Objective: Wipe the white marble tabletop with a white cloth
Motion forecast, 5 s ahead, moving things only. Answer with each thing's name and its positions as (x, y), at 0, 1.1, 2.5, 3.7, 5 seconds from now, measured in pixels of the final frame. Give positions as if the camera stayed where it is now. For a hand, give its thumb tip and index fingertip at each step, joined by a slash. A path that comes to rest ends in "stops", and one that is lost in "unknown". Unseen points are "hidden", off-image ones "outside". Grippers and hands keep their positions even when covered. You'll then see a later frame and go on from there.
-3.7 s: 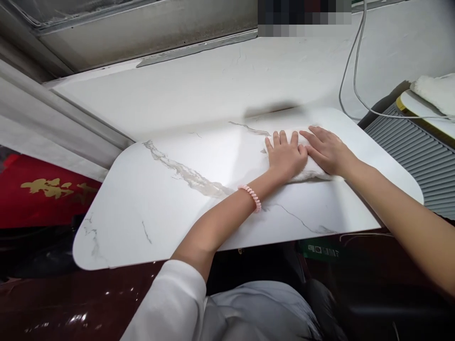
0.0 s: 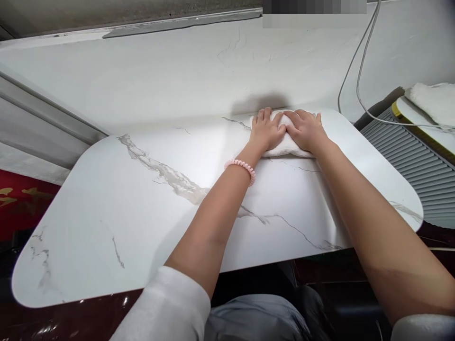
folded white cloth: (284, 134) (252, 217) (220, 139) (175, 211) (147, 175)
left hand: (282, 124)/(282, 116) (249, 208)/(248, 185) (211, 128)/(213, 119) (165, 204)/(168, 185) (139, 168)/(144, 154)
right hand: (287, 124)/(282, 114) (256, 207)/(256, 181) (220, 128)/(217, 115) (174, 204)/(171, 183) (140, 170)/(143, 152)

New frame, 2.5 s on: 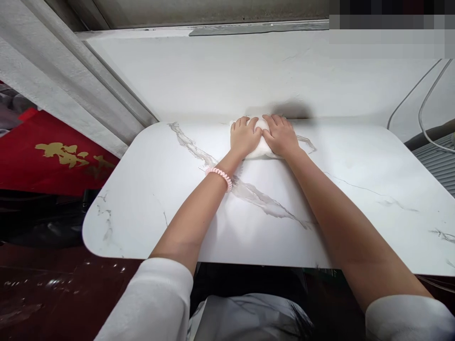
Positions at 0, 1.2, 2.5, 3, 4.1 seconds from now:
folded white cloth: (260, 139) (216, 200) (191, 162) (156, 228) (181, 141)
left hand: (256, 128)/(257, 120) (210, 191)/(212, 174) (187, 155)/(191, 143) (145, 221)/(155, 197) (174, 131)/(178, 124)
right hand: (265, 129)/(262, 117) (218, 193)/(215, 172) (189, 157)/(192, 141) (151, 223)/(157, 195) (179, 133)/(179, 124)

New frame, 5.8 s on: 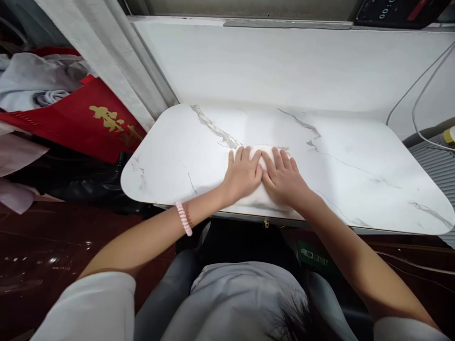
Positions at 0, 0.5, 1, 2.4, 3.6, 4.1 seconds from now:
folded white cloth: (260, 178) (269, 133) (278, 123) (321, 194) (340, 128) (345, 145)
left hand: (258, 166)/(260, 153) (268, 123)/(272, 117) (276, 112)/(279, 106) (323, 181)/(322, 166) (345, 115)/(340, 112) (347, 135)/(346, 127)
right hand: (262, 170)/(262, 153) (272, 125)/(270, 116) (281, 114)/(278, 105) (328, 186)/(322, 168) (349, 116)/(337, 111) (352, 135)/(343, 127)

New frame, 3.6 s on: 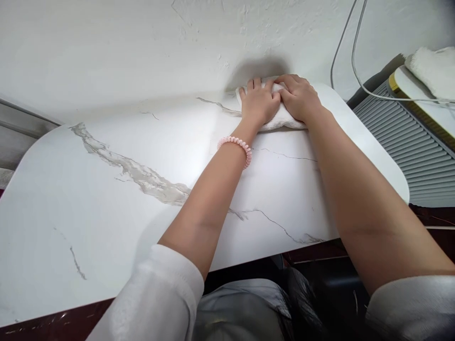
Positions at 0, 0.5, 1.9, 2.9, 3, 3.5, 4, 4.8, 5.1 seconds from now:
folded white cloth: (278, 105) (286, 127) (344, 159) (296, 101) (294, 102) (268, 121) (249, 192) (191, 168) (184, 137)
left hand: (277, 87)/(275, 83) (283, 117)/(283, 104) (344, 144)/(344, 131) (290, 88)/(294, 79) (287, 88)/(290, 79) (264, 109)/(263, 97) (243, 179)/(242, 156) (177, 156)/(185, 139) (170, 126)/(177, 112)
right hand: (281, 88)/(269, 82) (289, 114)/(281, 103) unknown

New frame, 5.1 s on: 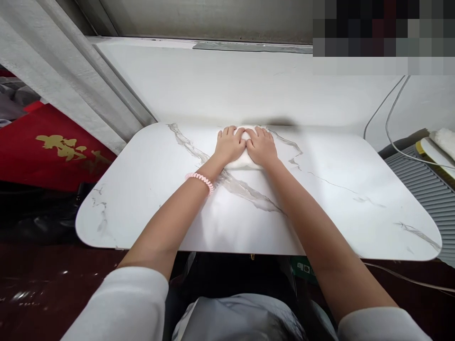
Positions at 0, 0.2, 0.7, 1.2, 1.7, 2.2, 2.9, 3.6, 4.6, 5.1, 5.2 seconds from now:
folded white cloth: (244, 149) (244, 144) (247, 151) (242, 198) (204, 197) (200, 146) (193, 153) (135, 223) (174, 139) (178, 169) (180, 183)
left hand: (240, 139)/(244, 131) (241, 134)/(245, 126) (243, 141)/(245, 132) (238, 187)/(239, 171) (199, 188)/(203, 172) (194, 137)/(198, 129) (187, 144)/(190, 136) (124, 213)/(136, 193) (167, 128)/(171, 122) (172, 158)/(177, 148) (174, 172)/(178, 159)
right hand: (250, 140)/(245, 131) (251, 135)/(246, 126) (252, 142)/(248, 132) (246, 188)/(242, 170) (208, 189)/(207, 172) (203, 138)/(201, 130) (195, 146)/(196, 135) (126, 224)/(136, 194) (173, 130)/(172, 122) (179, 162)/(180, 148) (180, 177)/(181, 160)

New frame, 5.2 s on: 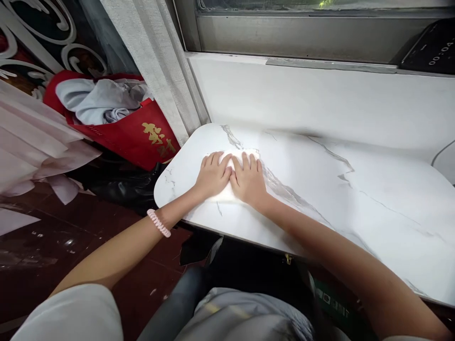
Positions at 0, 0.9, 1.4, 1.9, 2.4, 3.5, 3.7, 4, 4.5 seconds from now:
folded white cloth: (230, 177) (253, 160) (272, 145) (280, 171) (306, 229) (323, 156) (326, 162) (336, 200) (379, 249)
left hand: (227, 167)/(230, 156) (253, 152)/(255, 143) (273, 136)/(274, 129) (282, 161)/(282, 151) (309, 218)/(307, 198) (329, 146)/(329, 140) (331, 152)/(331, 146) (341, 187)/(338, 173) (382, 235)/(378, 214)
right hand: (233, 171)/(233, 157) (259, 155)/(257, 143) (279, 138)/(276, 130) (288, 166)/(286, 153) (313, 226)/(308, 201) (336, 147)/(329, 140) (338, 154)/(332, 146) (348, 188)/(340, 175) (395, 237)/(380, 214)

